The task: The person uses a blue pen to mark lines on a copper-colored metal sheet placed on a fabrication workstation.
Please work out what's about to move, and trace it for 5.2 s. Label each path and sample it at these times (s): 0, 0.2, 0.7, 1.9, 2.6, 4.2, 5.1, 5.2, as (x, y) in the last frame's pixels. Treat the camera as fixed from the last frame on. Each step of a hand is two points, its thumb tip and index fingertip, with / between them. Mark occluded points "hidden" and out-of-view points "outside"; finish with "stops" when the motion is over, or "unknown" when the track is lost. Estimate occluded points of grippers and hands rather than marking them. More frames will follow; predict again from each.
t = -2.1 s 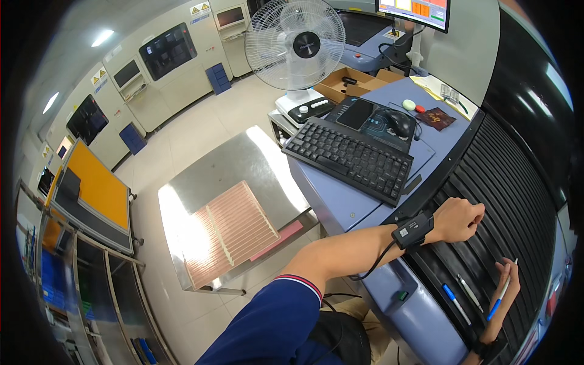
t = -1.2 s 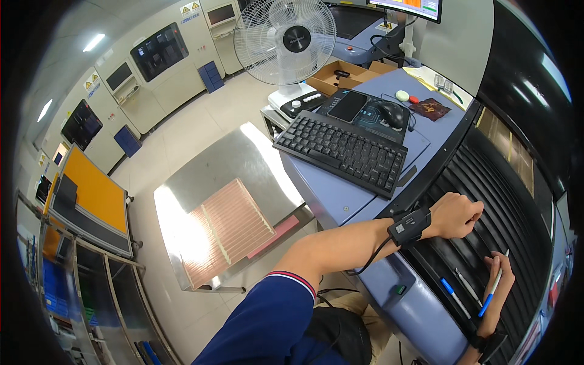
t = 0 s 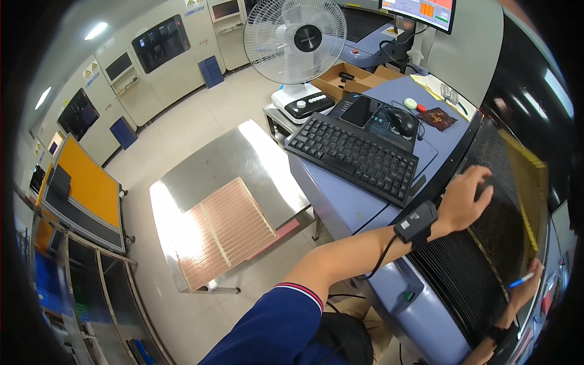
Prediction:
white pen with blue cap: (524, 279) (517, 283) (499, 294) (482, 291) (487, 250) (493, 257) stops
copper sheet with yellow stripes: (527, 187) (545, 223) (513, 228) (511, 232) (529, 213) hidden hidden hidden
left hand: (489, 192)/(487, 173) (494, 245)/(510, 213) (469, 230)/(468, 207) (350, 171)/(337, 152) (477, 252)/(466, 258) (479, 231)/(466, 249) (477, 223)/(467, 244) (478, 222)/(466, 244)
right hand: (533, 263)/(534, 260) (547, 267)/(546, 257) (500, 282)/(506, 276) (485, 281)/(491, 280) (490, 242)/(505, 232) (490, 260)/(498, 251) (488, 260)/(493, 252) (487, 260)/(492, 252)

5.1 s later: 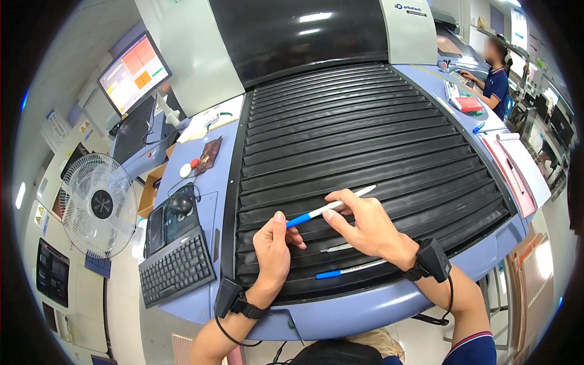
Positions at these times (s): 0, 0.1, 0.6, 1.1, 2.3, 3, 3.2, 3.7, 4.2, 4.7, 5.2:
white pen with blue cap: (328, 207) (329, 207) (330, 209) (330, 208) (331, 209) (333, 206) (354, 194) (365, 182) (355, 194) (346, 206) (335, 216)
left hand: (276, 212)/(295, 231) (276, 212)/(295, 231) (276, 212)/(294, 231) (276, 211)/(295, 231) (278, 211)/(296, 231) (292, 213)/(304, 225) (310, 205)/(316, 214) (289, 195)/(283, 197) (299, 201)/(293, 201) (299, 211)/(291, 211) (305, 222)/(298, 221)
right hand: (326, 217)/(330, 199) (327, 217)/(330, 200) (331, 213)/(331, 202) (332, 213)/(332, 203) (335, 213)/(334, 205) (337, 213)/(337, 204) (356, 194)/(357, 192) (359, 183)/(362, 181) (351, 195)/(354, 193) (341, 207)/(345, 204) (333, 218)/(337, 213)

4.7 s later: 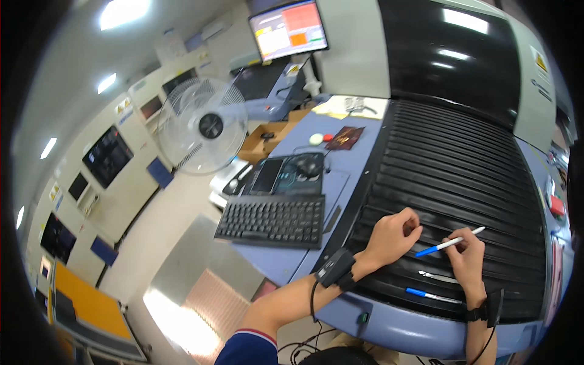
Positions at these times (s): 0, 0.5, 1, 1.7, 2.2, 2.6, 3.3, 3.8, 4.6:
white pen with blue cap: (450, 243) (440, 246) (468, 229) (470, 232) (487, 314) (469, 305) (473, 307) (493, 315) (491, 312)
copper sheet with yellow stripes: hidden (453, 105) (453, 105) (455, 183) (380, 245) (375, 251) (375, 252) (296, 244) (207, 321)
left hand: (420, 228)/(413, 224) (417, 239)/(412, 236) (388, 203)/(380, 196) (379, 181)/(372, 171) (293, 282)/(286, 256) (286, 285)/(283, 264) (286, 286)/(280, 263) (204, 297)/(208, 271) (215, 348)/(217, 345)
right hand: (446, 241)/(450, 241) (438, 247)/(443, 245) (465, 224)/(470, 219) (465, 230)/(474, 219) (484, 299)/(469, 289) (448, 300)/(448, 298) (449, 304)/(447, 306) (478, 302)/(474, 306) (476, 299)/(471, 302)

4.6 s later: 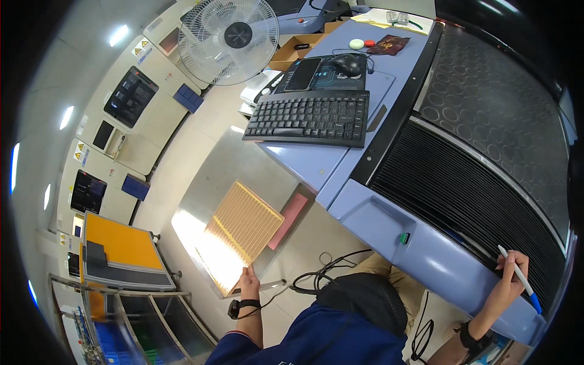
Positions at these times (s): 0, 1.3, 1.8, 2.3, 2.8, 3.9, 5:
white pen with blue cap: (521, 277) outside hidden hidden (519, 320) hidden (483, 189)
copper sheet with yellow stripes: (237, 235) hidden hidden hidden hidden (253, 210) (253, 210)
copper sheet with pale stripes: hidden hidden hidden hidden hidden (551, 85) (504, 124)
left hand: (243, 266)/(245, 262) (318, 141)/(318, 140) (330, 135)/(329, 141) (325, 138)/(327, 142) (327, 136)/(325, 147) (335, 147)/(340, 152) (328, 147)/(333, 151)
right hand: (512, 255)/(507, 256) outside unknown

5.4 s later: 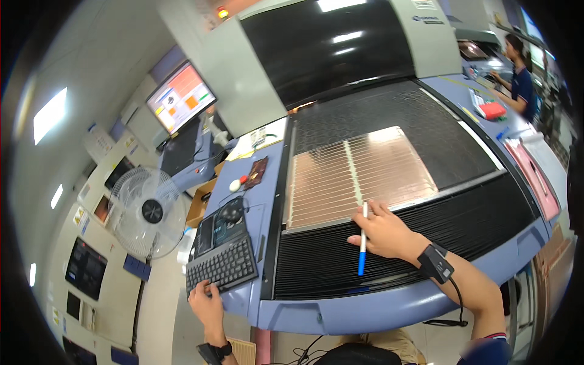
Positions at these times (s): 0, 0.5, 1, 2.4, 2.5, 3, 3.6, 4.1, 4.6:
white pen with blue cap: (363, 238) (370, 251) (372, 259) (375, 263) stops
copper sheet with pale stripes: (356, 178) (347, 151) (347, 151) hidden hidden hidden hidden hidden hidden
left hand: (213, 285)/(207, 281) (348, 234)/(348, 222) (349, 245)/(346, 239) (350, 249)/(350, 244) (350, 249)/(352, 244) (353, 249)/(352, 244) stops
right hand: (352, 241)/(359, 215) (358, 243)/(355, 228) (358, 252)/(357, 242) (361, 253)/(359, 245) (361, 253)/(359, 245) stops

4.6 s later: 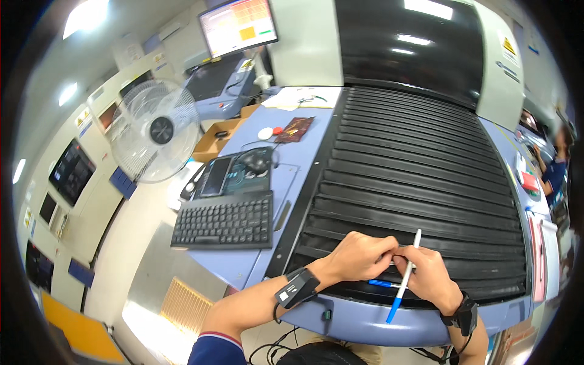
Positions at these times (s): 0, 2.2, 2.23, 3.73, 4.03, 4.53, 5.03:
white pen with blue cap: (406, 276) (403, 273) (404, 273) (402, 274) (402, 273) (405, 274) (431, 244)
left hand: (389, 255)/(390, 252) (387, 255)/(390, 249) (387, 255)/(390, 249) (386, 253)/(389, 248) (386, 252)/(390, 248) (388, 252)/(389, 250) (355, 196)/(349, 194)
right hand: (395, 262)/(398, 255) (396, 262)/(398, 256) (396, 261)/(398, 256) (394, 260)/(398, 255) (395, 260)/(397, 254) (397, 260)/(399, 255) (427, 225)/(427, 219)

